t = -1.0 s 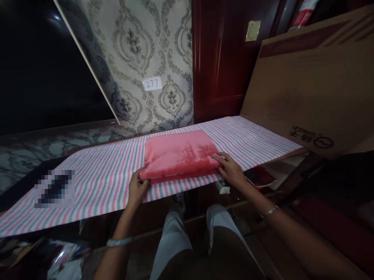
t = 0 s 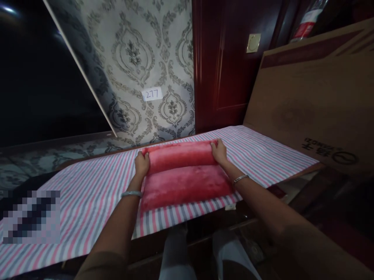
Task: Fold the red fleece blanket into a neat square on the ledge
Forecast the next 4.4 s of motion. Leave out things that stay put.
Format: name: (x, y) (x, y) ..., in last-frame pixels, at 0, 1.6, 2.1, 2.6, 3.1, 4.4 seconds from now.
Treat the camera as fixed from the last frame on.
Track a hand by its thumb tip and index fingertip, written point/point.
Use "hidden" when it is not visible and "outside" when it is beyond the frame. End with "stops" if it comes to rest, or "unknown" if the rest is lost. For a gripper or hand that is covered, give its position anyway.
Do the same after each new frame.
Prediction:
left hand: (147, 153)/(147, 153) (145, 203)/(144, 204) (147, 195)/(144, 195) (153, 193)/(150, 194) (151, 193)/(148, 194) (151, 193)/(147, 197)
right hand: (212, 143)/(212, 142) (230, 186)/(227, 181) (232, 178)/(231, 184) (231, 185)/(223, 181) (225, 183)/(224, 182) (233, 179)/(230, 177)

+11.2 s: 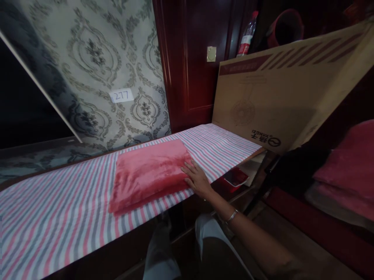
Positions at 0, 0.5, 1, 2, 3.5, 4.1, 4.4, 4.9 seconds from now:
red fleece blanket: (152, 173) (152, 173) (152, 173) (152, 173) (146, 159) (152, 188) (155, 189) (150, 174)
right hand: (184, 178)/(181, 169) (184, 178)/(180, 168) (184, 174)/(180, 167) (184, 191)/(174, 179) (195, 146)/(187, 139) (175, 139)/(175, 141) (176, 147)/(175, 151) (173, 139)/(173, 138)

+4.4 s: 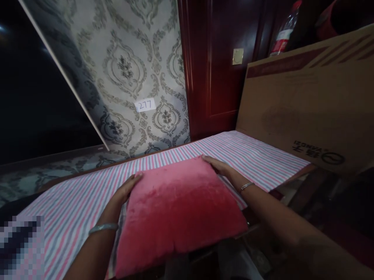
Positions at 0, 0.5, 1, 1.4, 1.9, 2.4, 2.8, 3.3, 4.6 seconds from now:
red fleece blanket: (178, 206) (173, 188) (175, 192) (174, 192) (174, 192) (174, 193) (174, 195) (171, 193) (175, 194)
left hand: (144, 174)/(143, 177) (134, 167)/(132, 165) (154, 186)/(152, 177) (153, 193)/(151, 183) (168, 207)/(163, 191) (128, 225)/(127, 215) (130, 227)/(129, 221) unknown
right hand: (200, 158)/(199, 162) (197, 149)/(196, 147) (193, 180)/(192, 169) (198, 183)/(195, 173) (187, 203)/(183, 188) (216, 197)/(214, 183) (220, 196)/(217, 185) (214, 189)/(213, 187) (221, 189)/(222, 195)

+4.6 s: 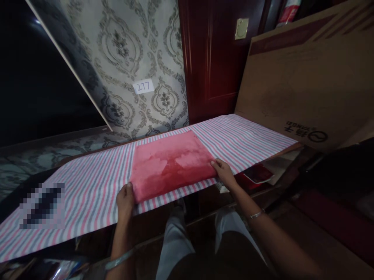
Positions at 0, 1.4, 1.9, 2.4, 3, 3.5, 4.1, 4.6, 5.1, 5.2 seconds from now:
red fleece blanket: (172, 164) (171, 163) (171, 163) (171, 163) (171, 163) (171, 163) (171, 165) (171, 163) (168, 161) (167, 157)
left hand: (131, 183)/(135, 189) (168, 168)/(162, 158) (160, 172)/(154, 162) (174, 175)/(168, 163) (173, 174)/(168, 162) (149, 188)/(145, 176) (145, 192)/(137, 178) (137, 199)/(139, 179) (129, 185)/(130, 172) (123, 176)/(122, 165)
right hand: (211, 161)/(212, 166) (180, 168)/(180, 156) (190, 163)/(189, 155) (180, 169)/(177, 158) (180, 170)/(178, 159) (201, 170)/(198, 160) (213, 178)/(206, 159) (215, 174)/(203, 160) (214, 160)/(206, 150) (214, 151)/(207, 143)

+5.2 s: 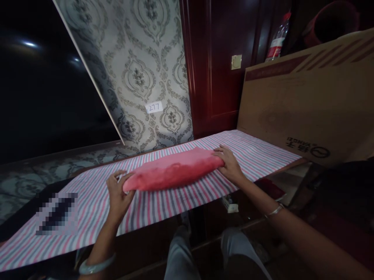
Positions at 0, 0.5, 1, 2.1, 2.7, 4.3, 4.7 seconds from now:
red fleece blanket: (174, 169) (173, 179) (177, 179) stops
left hand: (135, 185)/(134, 176) (123, 139)/(124, 142) (146, 171)/(146, 177) (177, 183)/(170, 170) (178, 188)/(172, 176) (147, 198)/(142, 198) (141, 196)/(137, 198)
right hand: (217, 165)/(210, 157) (203, 124)/(203, 122) unknown

